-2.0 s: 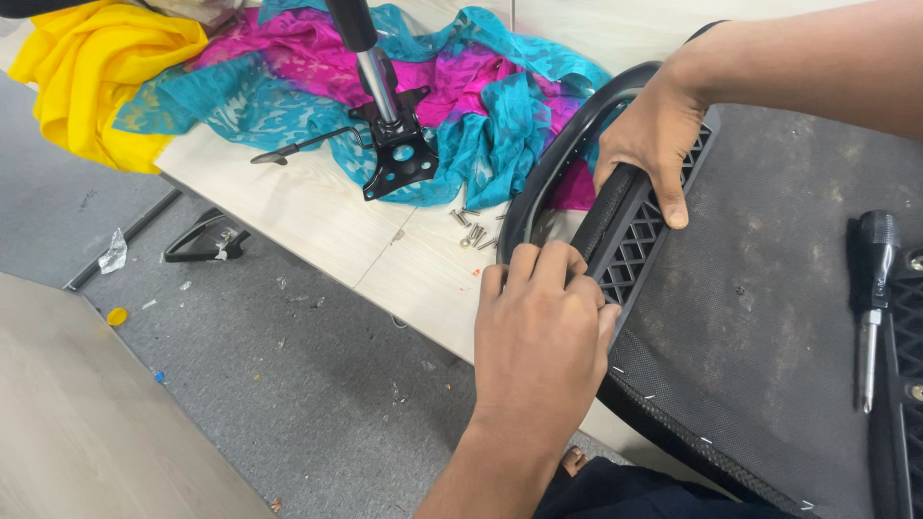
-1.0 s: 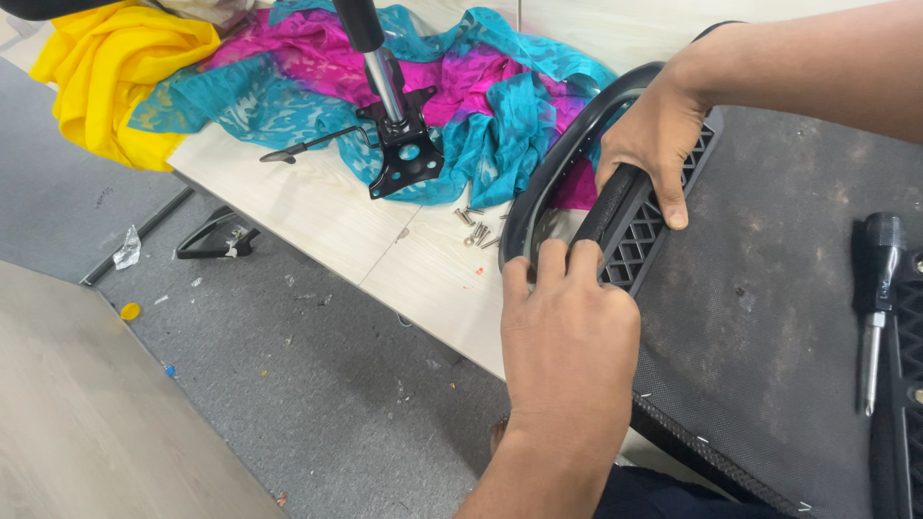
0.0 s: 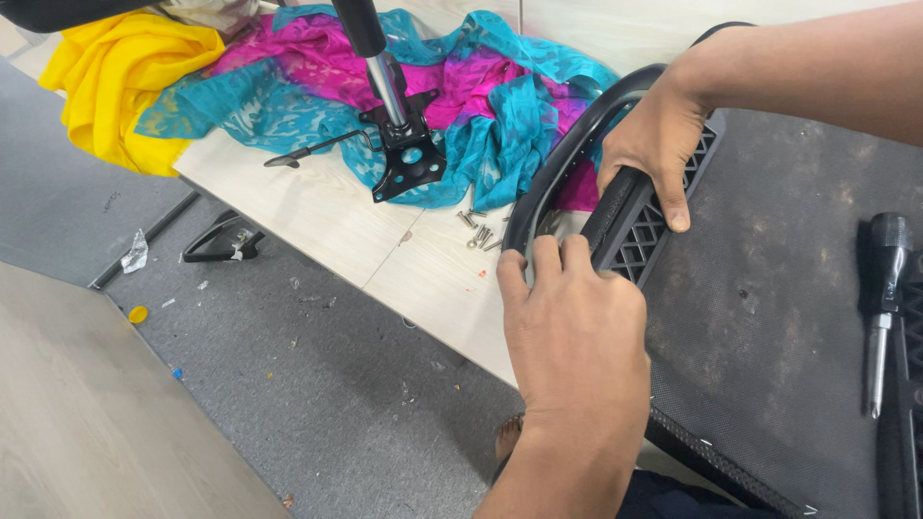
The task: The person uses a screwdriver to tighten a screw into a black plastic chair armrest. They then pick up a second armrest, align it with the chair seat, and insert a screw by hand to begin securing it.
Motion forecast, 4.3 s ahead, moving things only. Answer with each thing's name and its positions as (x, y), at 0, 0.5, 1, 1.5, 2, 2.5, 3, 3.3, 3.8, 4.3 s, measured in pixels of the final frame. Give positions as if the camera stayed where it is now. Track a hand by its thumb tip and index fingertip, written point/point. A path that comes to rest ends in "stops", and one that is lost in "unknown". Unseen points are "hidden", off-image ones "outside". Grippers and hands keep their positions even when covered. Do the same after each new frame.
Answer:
black plastic loop armrest: (627, 234) (627, 234) (626, 235) (637, 235) (638, 234) (630, 227) (631, 224) (641, 217) (660, 213) (666, 227)
left hand: (613, 322)/(598, 306) (601, 329)/(598, 320) (604, 331)/(601, 317) (610, 309)/(606, 296) (647, 259)/(620, 269) (652, 252)/(633, 272) (648, 237)/(634, 261) (658, 235)/(621, 267) (672, 234)/(626, 271) (681, 244)/(625, 277)
right hand: (686, 238)/(633, 217) (685, 240)/(629, 219) (687, 240)/(629, 219) (693, 238)/(634, 217) (698, 239)/(632, 227) (683, 231)/(615, 222) (680, 229)/(619, 220) (577, 197)/(565, 203) (516, 233)/(504, 228) (511, 254)/(506, 230)

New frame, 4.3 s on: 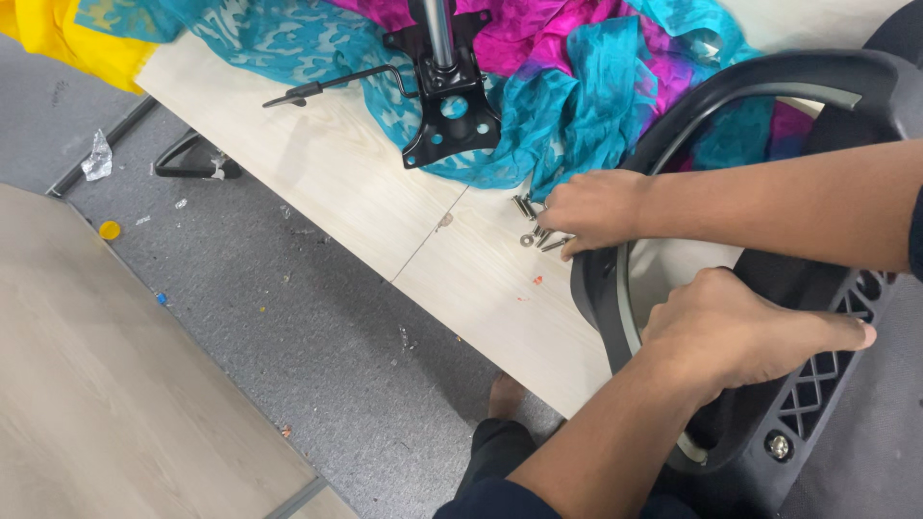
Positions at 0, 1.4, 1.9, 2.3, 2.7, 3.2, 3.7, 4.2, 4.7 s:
black plastic loop armrest: (822, 293) (829, 293) (826, 279) (833, 277) (820, 279) (819, 272) (825, 271) stops
silver screw: hidden (543, 232) (599, 172) (817, 104) outside outside outside outside outside
left hand: (863, 341)/(729, 329) (862, 349)/(731, 340) (857, 334)/(745, 324) (869, 335)/(803, 327) (857, 337)/(810, 328) (877, 323)/(802, 328) (876, 323)/(817, 335) (881, 321)/(808, 333) (880, 314)/(822, 332)
right hand: (569, 263)/(564, 228) (557, 230)/(560, 226) (613, 181)/(604, 162) (843, 123)/(846, 89) outside outside (919, 277)/outside (913, 277)/outside outside

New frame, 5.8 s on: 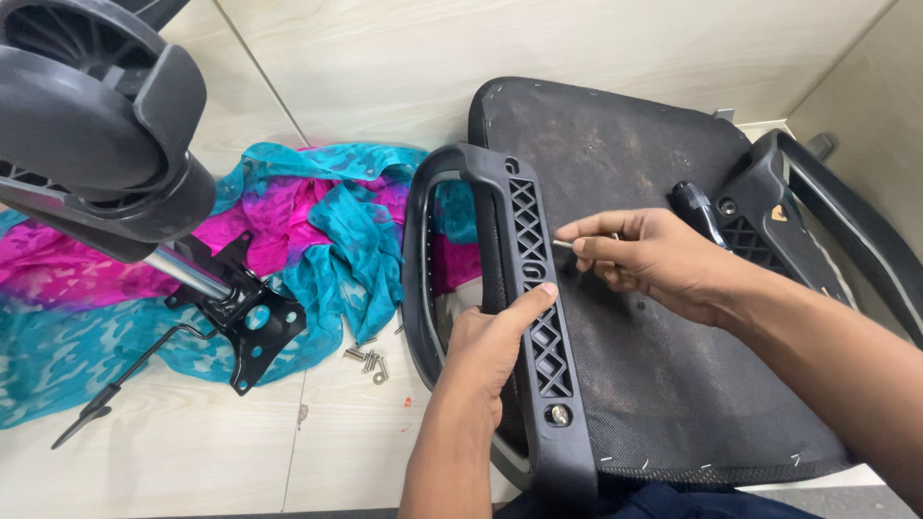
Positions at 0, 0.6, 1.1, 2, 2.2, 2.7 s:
silver screw: (564, 245) (543, 269) hidden hidden hidden hidden
right hand: (580, 244)/(567, 251) (549, 256)/(552, 273) (530, 269)/(538, 274) (539, 271)/(552, 259) (539, 269)/(549, 261) (532, 269)/(556, 266)

